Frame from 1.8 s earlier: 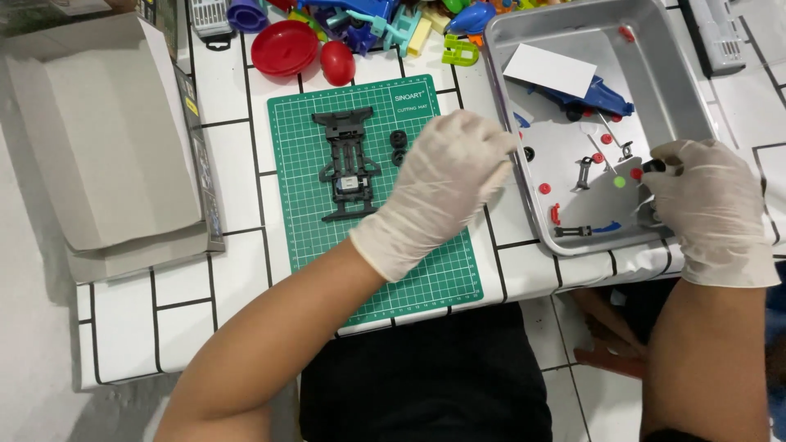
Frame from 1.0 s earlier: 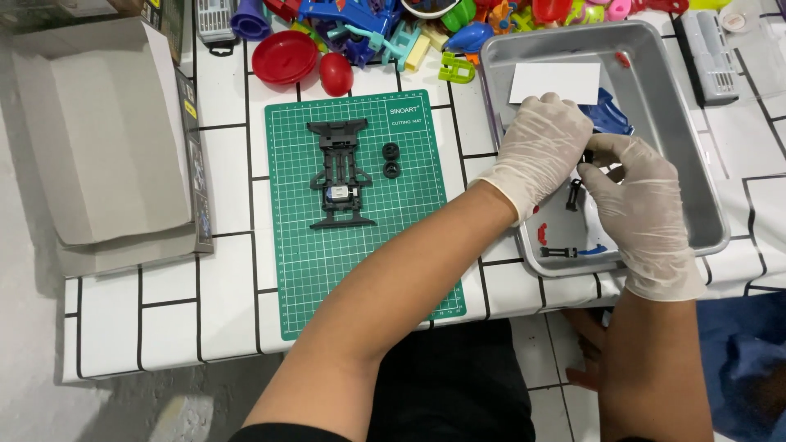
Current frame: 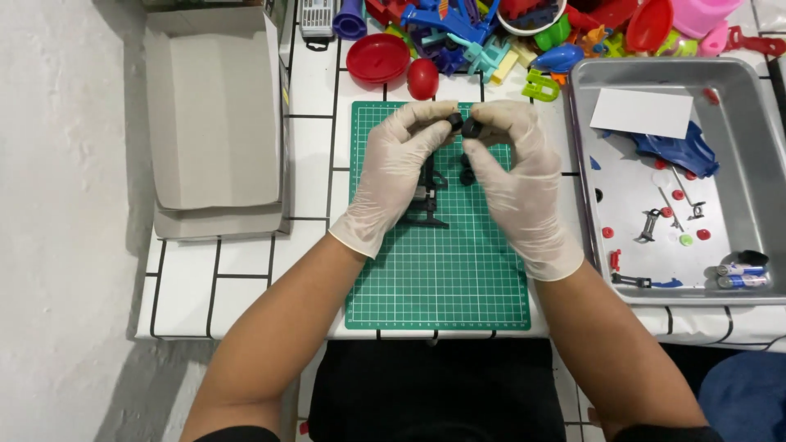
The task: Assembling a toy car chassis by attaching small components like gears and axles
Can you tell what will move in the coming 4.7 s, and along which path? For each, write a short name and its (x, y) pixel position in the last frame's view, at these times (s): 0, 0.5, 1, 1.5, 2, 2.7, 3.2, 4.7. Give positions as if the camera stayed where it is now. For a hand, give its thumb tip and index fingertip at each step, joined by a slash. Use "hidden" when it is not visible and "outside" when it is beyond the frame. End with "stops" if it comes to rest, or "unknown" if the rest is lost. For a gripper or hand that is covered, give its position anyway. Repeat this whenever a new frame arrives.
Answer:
black rubber tire: (472, 128) (465, 140) (464, 138) (466, 139) (467, 145) (463, 145) (465, 145) (481, 170)
black wheel hub: (454, 122) (455, 131) (457, 134) hidden hidden (462, 143) (465, 143) (497, 170)
left hand: (449, 122)/(452, 103) (447, 132)/(448, 123) (450, 132)/(452, 123) (465, 145)/(463, 119) (464, 151)/(463, 123) (462, 139)/(454, 108) (461, 139)/(446, 114) (469, 155)/(473, 140)
right hand: (464, 139)/(479, 112) (456, 146)/(472, 127) (455, 147)/(471, 127) (470, 146)/(475, 118) (468, 154)/(475, 132) (476, 147)/(475, 128) (473, 143)/(482, 126) (592, 189)/(596, 170)

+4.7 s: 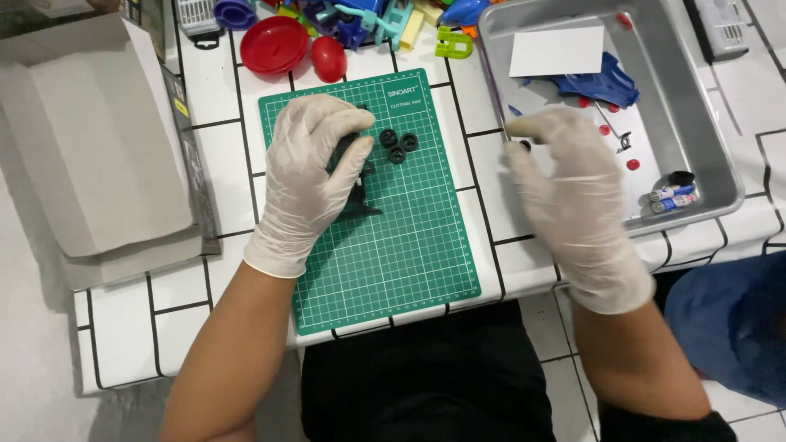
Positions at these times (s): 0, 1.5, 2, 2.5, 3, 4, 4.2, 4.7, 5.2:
black rubber tire: (682, 179) (599, 150) (372, 97) (370, 112) (374, 116) stops
black wheel hub: (524, 146) (522, 141) (358, 95) (363, 111) hidden hidden hidden (375, 120) (369, 119)
left hand: (373, 135)/(372, 119) (516, 150)/(534, 118) (357, 98)/(350, 69) (357, 116)/(350, 93) (365, 122)/(356, 107) (364, 120)/(338, 73) (362, 118)/(335, 71) (359, 112)/(329, 72) (358, 117)/(312, 61)
right hand: (509, 145)/(507, 125) (599, 163)/(605, 128) (377, 106)/(381, 75) (376, 120)/(382, 97) (379, 124)/(386, 100) (383, 120)/(381, 104) (388, 120)/(385, 107) (390, 118)/(384, 112) (386, 118)/(386, 90)

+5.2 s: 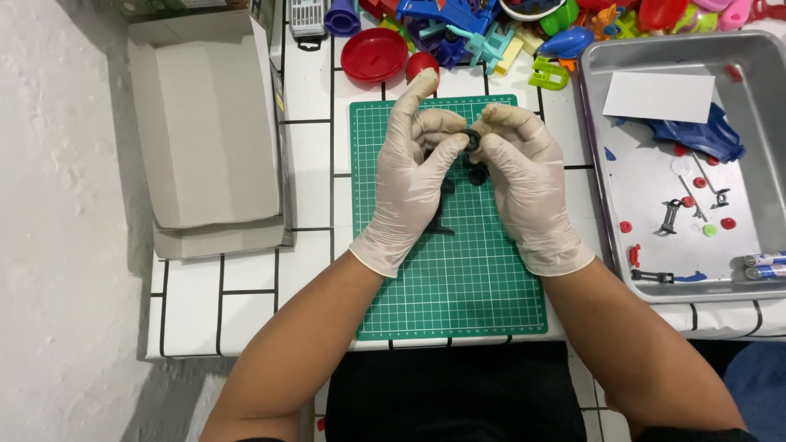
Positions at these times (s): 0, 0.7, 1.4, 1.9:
black rubber tire: (470, 140) (494, 127) (488, 151) (510, 153)
black wheel hub: (470, 140) (494, 127) (488, 151) (510, 153)
left hand: (464, 137)/(430, 78) (487, 150)/(452, 78) (420, 138)/(431, 114) (413, 123)/(422, 99)
right hand: (487, 140)/(490, 113) (506, 131)/(513, 106) (517, 167)/(503, 141) (509, 162)/(503, 128)

